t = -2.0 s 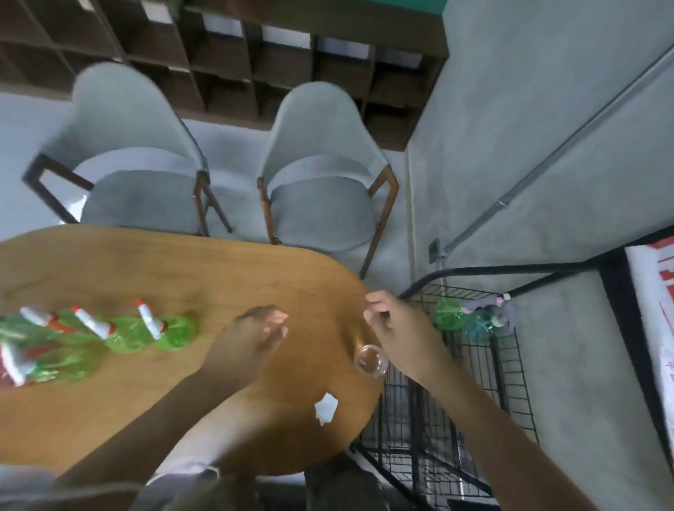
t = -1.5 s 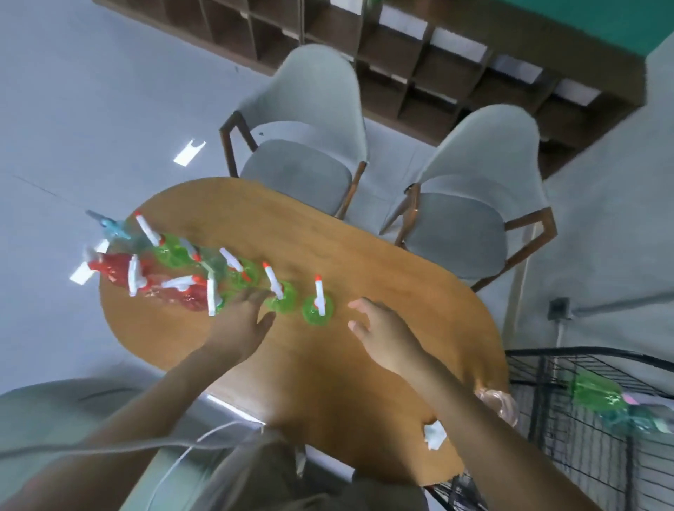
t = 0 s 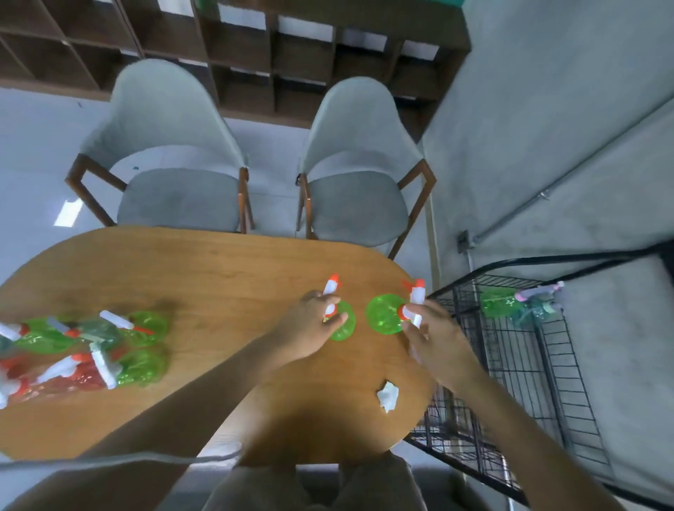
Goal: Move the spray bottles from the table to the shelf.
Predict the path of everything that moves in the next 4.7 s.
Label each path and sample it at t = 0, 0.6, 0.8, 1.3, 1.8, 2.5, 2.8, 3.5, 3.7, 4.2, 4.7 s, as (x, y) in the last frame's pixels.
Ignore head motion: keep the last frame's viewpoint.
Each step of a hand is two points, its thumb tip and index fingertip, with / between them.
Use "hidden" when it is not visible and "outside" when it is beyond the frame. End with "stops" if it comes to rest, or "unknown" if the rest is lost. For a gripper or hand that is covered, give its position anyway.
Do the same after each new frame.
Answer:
green spray bottle with orange tip: (338, 317) (508, 319) (528, 319) (521, 349) (525, 350) (520, 346) stops
green spray bottle with orange tip: (390, 313) (538, 339) (549, 350) (543, 349) (551, 351) (557, 354) stops
green spray bottle with pale green tip: (135, 366) (135, 366) (135, 366) (135, 366) (135, 366) (135, 366) (135, 366) (135, 366) (145, 361) (149, 363) (190, 350)
green spray bottle with white tip and orange trigger: (143, 327) (143, 327) (143, 327) (143, 327) (143, 327) (143, 327) (143, 327) (143, 327) (142, 327) (157, 322) (234, 331)
left hand: (344, 312)/(338, 295) (553, 311)/(537, 292) (575, 326)/(556, 305) (557, 364)/(547, 336) (561, 365)/(552, 344) (446, 311)/(441, 300) (324, 312)/(314, 306) (110, 387)/(105, 370) (116, 384)/(114, 366) (126, 380)/(125, 375) (169, 362)/(171, 351)
right hand: (405, 325)/(403, 311) (586, 348)/(578, 338) (595, 354)/(585, 348) (580, 351)/(574, 345) (589, 352)/(584, 343) (507, 309)/(499, 298) (383, 300)/(373, 286) (138, 342)/(135, 328) (122, 338)/(112, 325) (137, 330)/(128, 320) (227, 321)/(214, 321)

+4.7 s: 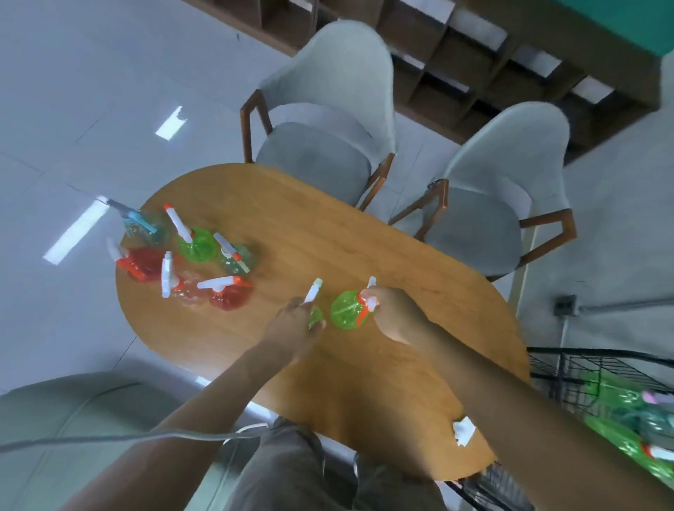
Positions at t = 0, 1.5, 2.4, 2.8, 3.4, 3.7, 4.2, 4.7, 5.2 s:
green spray bottle with pale green tip: (314, 311) (672, 503) (653, 508) (637, 495) stops
green spray bottle with white tip and orange trigger: (351, 309) outside outside hidden hidden hidden hidden hidden hidden
red spray bottle with orange tip: (229, 292) (229, 292) (229, 292) (229, 292) (229, 292) (227, 290) (225, 287) (241, 291) (382, 257)
clear teal spray bottle with gray head: (236, 257) (236, 257) (236, 257) (236, 257) (236, 257) (234, 256) (231, 254) (276, 264) (425, 264)
left hand: (320, 321)/(317, 310) outside outside (670, 489)/(657, 467) (409, 292)/(391, 281) (256, 261)/(256, 259) (224, 304)/(225, 299) (245, 303)/(239, 307) (391, 267)/(387, 258)
right hand: (381, 305)/(363, 299) outside outside outside (487, 303)/(482, 274) (336, 251)/(325, 229) (242, 267)/(217, 254) (285, 265)/(271, 233) (456, 279)/(445, 251)

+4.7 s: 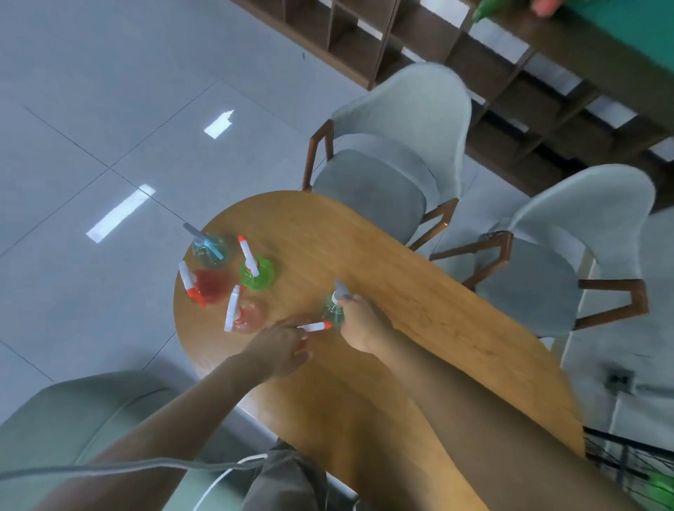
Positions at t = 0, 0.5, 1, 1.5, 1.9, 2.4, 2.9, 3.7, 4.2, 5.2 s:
red spray bottle with orange tip: (302, 335) (462, 332) outside outside outside outside outside outside stops
clear teal spray bottle with gray head: (335, 307) (513, 343) outside outside outside outside outside outside stops
left hand: (308, 352)/(300, 353) (481, 351)/(471, 335) outside outside outside outside outside outside (353, 339)/(349, 327) (250, 326)/(249, 320)
right hand: (353, 318)/(341, 280) (547, 371)/(534, 334) outside outside outside outside outside outside (431, 363)/(412, 341) (257, 279)/(257, 277)

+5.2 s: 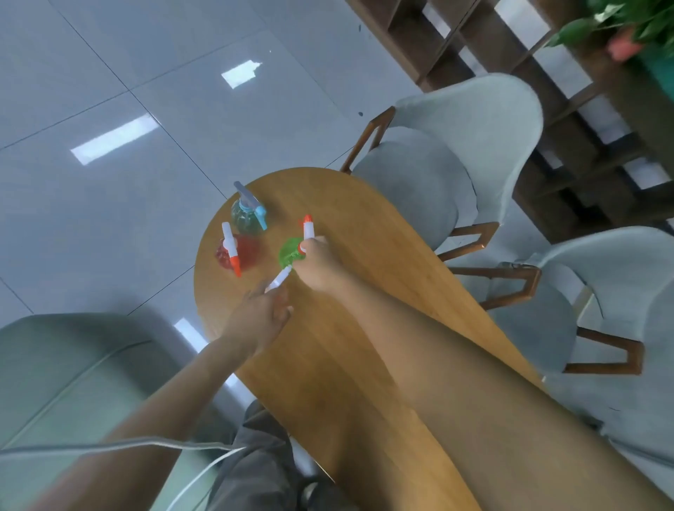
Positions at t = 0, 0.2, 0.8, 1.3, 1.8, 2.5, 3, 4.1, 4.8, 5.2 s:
pale pink spray bottle with white head: (278, 297) (300, 300) (588, 439) outside outside outside outside outside hidden hidden
round green spray bottle with orange tip: (296, 250) (330, 268) (630, 455) outside outside outside stops
left hand: (288, 310)/(285, 303) (307, 309)/(308, 306) (585, 439)/(573, 415) outside outside outside outside outside outside (418, 327)/(416, 313)
right hand: (305, 261)/(303, 259) (348, 270)/(345, 262) outside outside outside outside outside outside outside (547, 419)/(524, 396)

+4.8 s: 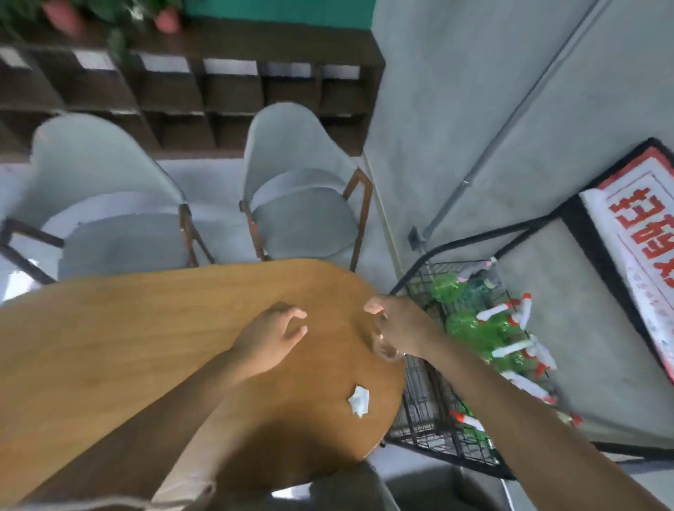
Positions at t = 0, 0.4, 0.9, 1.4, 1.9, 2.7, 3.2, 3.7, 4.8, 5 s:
clear teal spray bottle with gray head: hidden hidden hidden hidden hidden hidden hidden (560, 400) (560, 400) (541, 395)
red spray bottle with white tip: outside outside outside outside outside (327, 281) (478, 313) (463, 316) (438, 314) (438, 314)
clear blue spray bottle with gray and blue head: outside outside outside outside outside (401, 288) (494, 349) (463, 346) stops
left hand: (305, 325)/(305, 316) (13, 378)/(22, 366) outside outside outside (326, 272)/(328, 255) (489, 315)/(485, 297) (467, 321)/(478, 309) (460, 334)/(465, 324) (471, 350)/(477, 343)
right hand: (381, 314)/(366, 308) (136, 332)/(127, 332) outside outside outside (429, 293)/(415, 282) (532, 349)/(518, 331) (490, 361)/(490, 332) (511, 364)/(501, 351) (573, 398)/(562, 380)

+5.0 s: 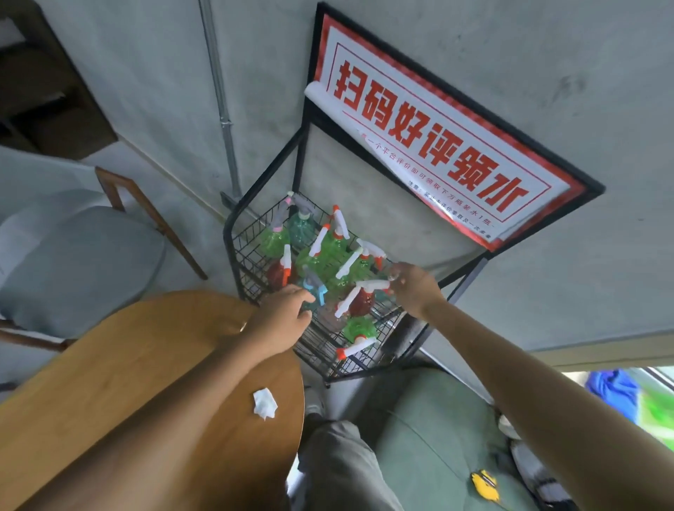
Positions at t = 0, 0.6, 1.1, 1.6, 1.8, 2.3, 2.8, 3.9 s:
pale pink spray bottle with white head: (337, 311) hidden hidden hidden hidden (352, 306) (358, 307) (381, 317)
round green spray bottle with orange tip: (359, 333) (359, 333) (359, 333) (359, 333) (359, 333) (360, 333) (386, 320) (401, 304)
left hand: (307, 307)/(311, 293) (373, 285)/(373, 273) (376, 279)/(369, 283) (379, 288)/(371, 281) (355, 292)/(349, 280) (347, 309)/(334, 306) (358, 306)/(344, 313) (385, 318)/(372, 324)
right hand: (399, 282)/(388, 271) (406, 279)/(400, 272) (405, 266)/(396, 267) (408, 275)/(396, 269) (411, 280)/(395, 268) (374, 343)/(359, 336) (408, 313)/(393, 303) (427, 293)/(430, 277)

